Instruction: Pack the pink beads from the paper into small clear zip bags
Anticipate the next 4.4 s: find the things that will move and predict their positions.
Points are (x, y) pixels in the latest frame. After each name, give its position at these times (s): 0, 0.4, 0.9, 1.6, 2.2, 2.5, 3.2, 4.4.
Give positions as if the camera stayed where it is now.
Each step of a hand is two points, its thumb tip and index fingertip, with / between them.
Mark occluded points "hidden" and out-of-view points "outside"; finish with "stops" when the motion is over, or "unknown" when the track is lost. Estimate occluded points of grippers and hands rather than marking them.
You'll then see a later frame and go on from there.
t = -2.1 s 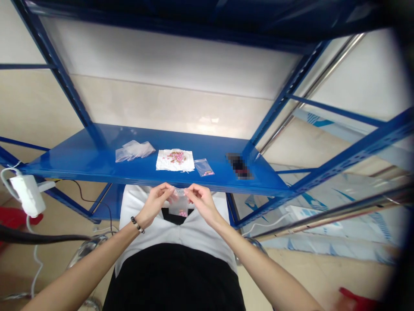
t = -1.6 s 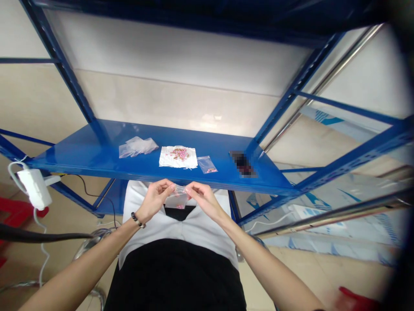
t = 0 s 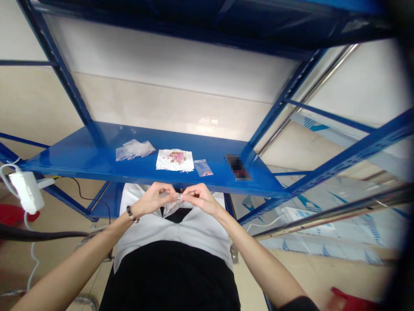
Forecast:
small clear zip bag with pink beads: (173, 206) (181, 201) (193, 185) (204, 169) stops
small clear zip bag: hidden hidden hidden hidden hidden hidden (172, 188) (179, 201)
left hand: (179, 197)/(177, 203) (176, 196)/(172, 204) (185, 210)/(180, 218) (181, 209)/(176, 216) (177, 210)/(173, 214) (177, 211)/(173, 214) (176, 197)/(172, 201) (179, 205)/(184, 191)
right hand: (182, 198)/(181, 203) (193, 191)/(195, 198) unknown

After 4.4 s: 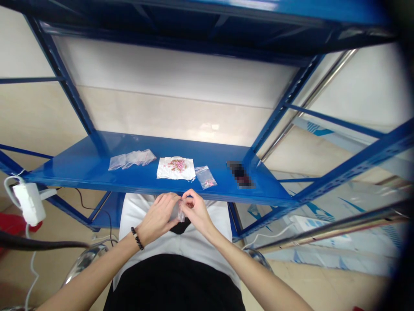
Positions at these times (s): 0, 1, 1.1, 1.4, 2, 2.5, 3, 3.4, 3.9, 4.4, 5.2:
small clear zip bag: (179, 212) (170, 214) (170, 214) hidden hidden hidden hidden (157, 202) (155, 198) (158, 203) (162, 201)
left hand: (179, 216)/(184, 200) (170, 211)/(175, 204) (170, 211)/(175, 204) (168, 213)/(176, 208) (178, 219)/(181, 218) (180, 219)/(179, 221) (180, 220)/(179, 219) (166, 197)/(165, 199) (166, 194)/(164, 198) (167, 202)/(166, 205) (171, 201)/(167, 204)
right hand: (182, 203)/(183, 200) (178, 216)/(165, 215) (179, 217)/(164, 216) (175, 221)/(166, 220) (173, 230)/(169, 227) (172, 231)/(168, 228) (172, 230)/(169, 228) (183, 209)/(171, 201) (191, 170)/(188, 168) (185, 167)/(184, 170) (162, 193)/(162, 197)

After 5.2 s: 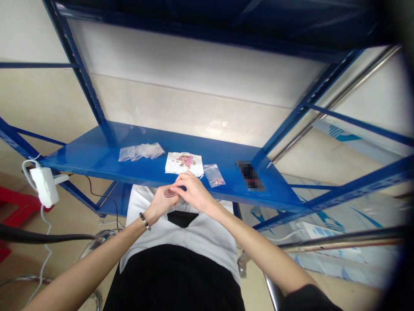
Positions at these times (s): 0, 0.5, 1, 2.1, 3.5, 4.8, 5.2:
right hand: (172, 188)/(171, 192) (195, 158)/(193, 161) (191, 165)/(190, 168) (192, 160)/(190, 162) (180, 174)/(179, 177) (191, 159)/(191, 161) (177, 186)/(176, 188)

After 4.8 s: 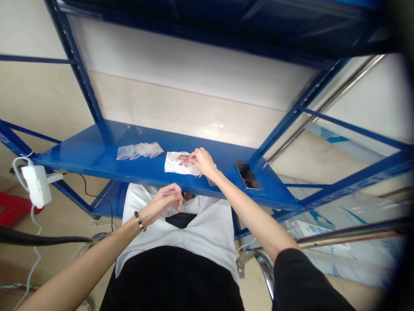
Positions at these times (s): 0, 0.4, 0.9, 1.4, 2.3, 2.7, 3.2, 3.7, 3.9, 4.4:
small clear zip bag: (169, 200) (171, 200) (171, 202) (170, 202) (172, 205) (169, 203) (170, 203) (173, 205) (171, 204) (174, 212)
left hand: (183, 192)/(180, 197) (186, 196)/(183, 194) (182, 189)/(182, 194) (181, 189)/(181, 193) (187, 200)/(183, 201) (182, 195)/(179, 196) (182, 196)/(179, 196) (187, 201)/(182, 200) (187, 201)/(182, 200) (189, 212)/(187, 207)
right hand: (191, 159)/(190, 161) (177, 184)/(177, 187) (194, 156)/(191, 158) (191, 161)/(191, 162) (172, 190)/(172, 195) (188, 157)/(187, 160) (196, 160)/(193, 160) (193, 163)/(193, 163) (192, 161)/(194, 161) (183, 198)/(185, 199)

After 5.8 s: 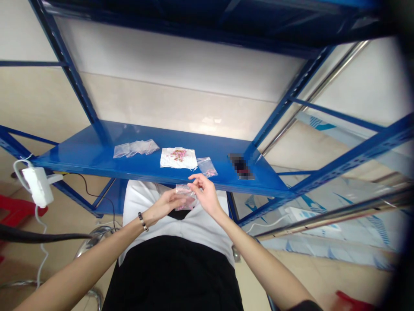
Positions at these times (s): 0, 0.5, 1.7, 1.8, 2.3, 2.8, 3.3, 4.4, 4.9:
small clear zip bag: (185, 198) (178, 194) (180, 197) (179, 197) (180, 195) (179, 197) (179, 200) (178, 205) (191, 198)
left hand: (187, 201)/(191, 193) (178, 188)/(179, 191) (173, 188)/(173, 190) (173, 188)/(173, 190) (173, 184)/(174, 186) (178, 189)/(177, 192) (181, 191)/(181, 194) (180, 191)/(180, 197) (186, 191)/(185, 196)
right hand: (189, 185)/(189, 181) (182, 190)/(181, 194) (189, 188)/(188, 190) (188, 187)/(186, 189) (190, 185)/(189, 187) (185, 190)/(182, 193) (183, 189)/(181, 194) (183, 192)/(183, 196) (192, 187)/(192, 191)

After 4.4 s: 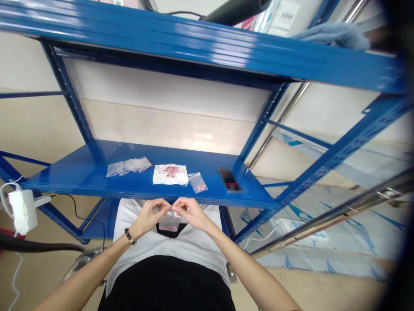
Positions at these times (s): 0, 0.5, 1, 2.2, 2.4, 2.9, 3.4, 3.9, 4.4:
small clear zip bag: (169, 220) (182, 213) (197, 193) (199, 179) stops
empty clear zip bag: hidden hidden hidden hidden hidden (141, 162) (141, 148) (171, 200) (168, 215)
left hand: (171, 206)/(171, 212) (177, 206)/(176, 211) (191, 187)/(187, 195) (168, 214)/(164, 223) (170, 214)/(165, 222) (166, 211)/(163, 216) (164, 207)/(162, 213) (167, 203)/(173, 187) (168, 214)/(174, 207)
right hand: (174, 207)/(173, 211) (182, 202)/(182, 206) (194, 183)/(193, 187) (200, 168)/(200, 162) (190, 172)/(186, 166) (144, 162)/(139, 159) (148, 147)/(148, 150) (172, 205)/(173, 208) (176, 215)/(168, 215)

